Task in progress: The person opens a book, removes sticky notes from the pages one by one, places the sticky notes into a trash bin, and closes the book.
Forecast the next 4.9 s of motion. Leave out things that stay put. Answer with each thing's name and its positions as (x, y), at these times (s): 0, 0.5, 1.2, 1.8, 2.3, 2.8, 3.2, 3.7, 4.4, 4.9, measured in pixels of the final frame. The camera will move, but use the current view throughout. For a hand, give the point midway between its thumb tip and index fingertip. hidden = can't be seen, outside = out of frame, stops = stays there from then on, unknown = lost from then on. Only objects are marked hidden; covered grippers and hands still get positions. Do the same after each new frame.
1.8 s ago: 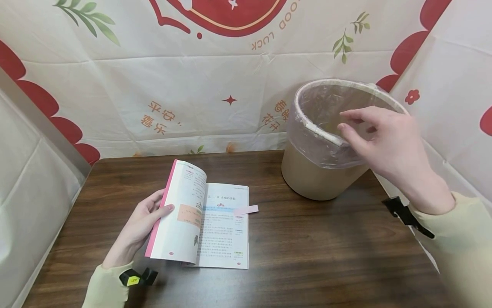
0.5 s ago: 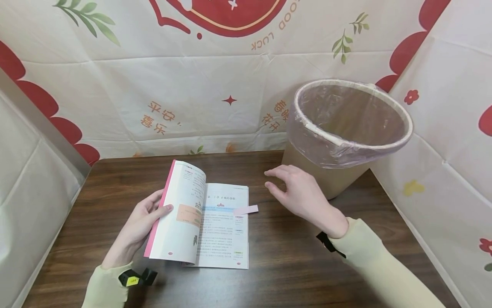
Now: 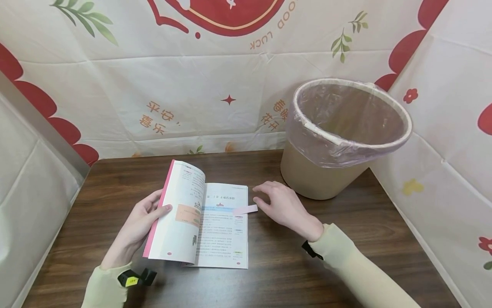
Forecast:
right hand: (262, 195) (257, 204) (256, 206) (254, 208) (255, 210) (255, 211) (254, 213) (251, 215) stops

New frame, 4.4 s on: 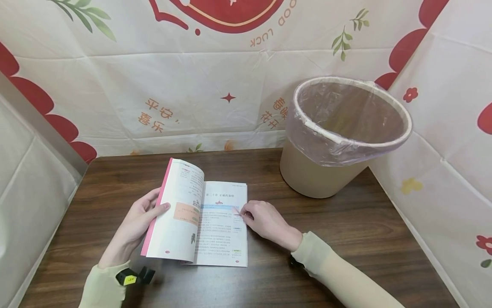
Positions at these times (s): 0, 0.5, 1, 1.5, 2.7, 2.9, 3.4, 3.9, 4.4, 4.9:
pink sticky note strip: (238, 211) (238, 212) (236, 217) (239, 213) (300, 142) (326, 123) (349, 114) (350, 121) (349, 124) hidden
right hand: (251, 216) (251, 217) (251, 219) (255, 214) (319, 147) (344, 129) (367, 118) (369, 123) stops

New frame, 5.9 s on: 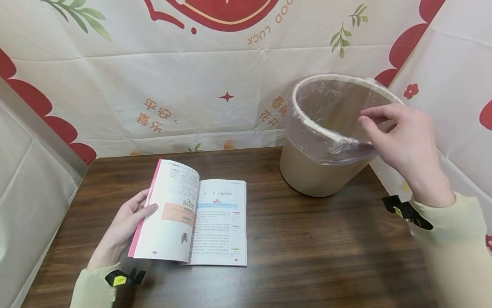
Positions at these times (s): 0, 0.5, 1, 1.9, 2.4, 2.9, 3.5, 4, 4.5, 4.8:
pink and white paperback book: (193, 216) (193, 216) (193, 216) (193, 217) (193, 217) (192, 217) (195, 216) (205, 215) (205, 213) (202, 213)
left hand: (166, 197) (167, 197) (167, 197) (166, 197) (165, 197) (165, 197) (170, 198) (178, 198) stops
right hand: (370, 117) (335, 138) (292, 170) (260, 202) (254, 206) (252, 206) (252, 208) (262, 199) (252, 190) (244, 188)

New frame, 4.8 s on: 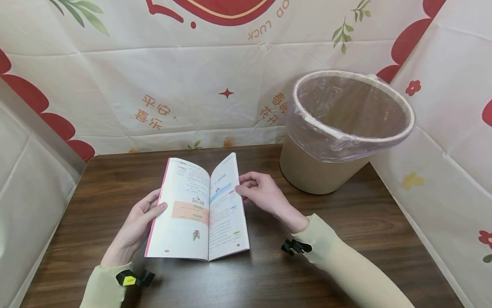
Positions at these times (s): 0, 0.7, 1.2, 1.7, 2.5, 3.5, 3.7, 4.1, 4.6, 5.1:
pink and white paperback book: (201, 210) (194, 210) (186, 208) (184, 210) (187, 214) (200, 216) (205, 218) (213, 222) (218, 225) (220, 224)
left hand: (177, 197) (175, 196) (174, 197) (175, 198) (176, 200) (184, 205) (189, 208) (197, 215) (200, 218) (202, 218)
right hand: (244, 186) (224, 180) (204, 180) (190, 184) (181, 188) (230, 201) (237, 204) (245, 206) (251, 210) (253, 204)

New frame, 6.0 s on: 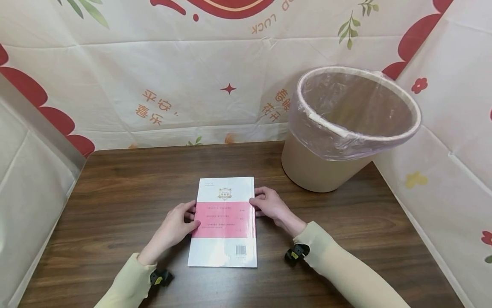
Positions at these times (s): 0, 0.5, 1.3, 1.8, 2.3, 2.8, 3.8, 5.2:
pink and white paperback book: (224, 222) (225, 222) (223, 220) (219, 218) (213, 216) (208, 215) (194, 211) (222, 203)
left hand: (206, 213) (208, 211) (217, 206) (222, 206) (224, 200) (226, 195) (202, 189) (208, 187)
right hand: (259, 197) (260, 197) (256, 190) (250, 184) (242, 183) (235, 182) (244, 184) (256, 191)

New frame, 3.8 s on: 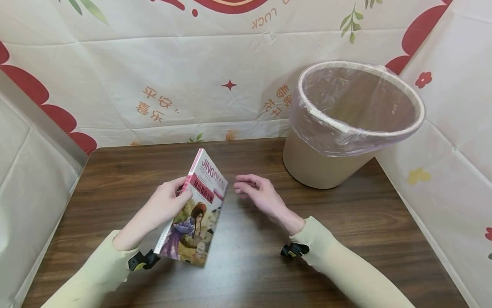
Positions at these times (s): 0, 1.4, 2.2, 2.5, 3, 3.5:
pink and white paperback book: (195, 208) (223, 200) (230, 210) (232, 212) stops
left hand: (203, 186) (209, 184) (209, 193) (212, 195) (215, 195) (218, 197)
right hand: (245, 181) (257, 188) (260, 194) (263, 199) stops

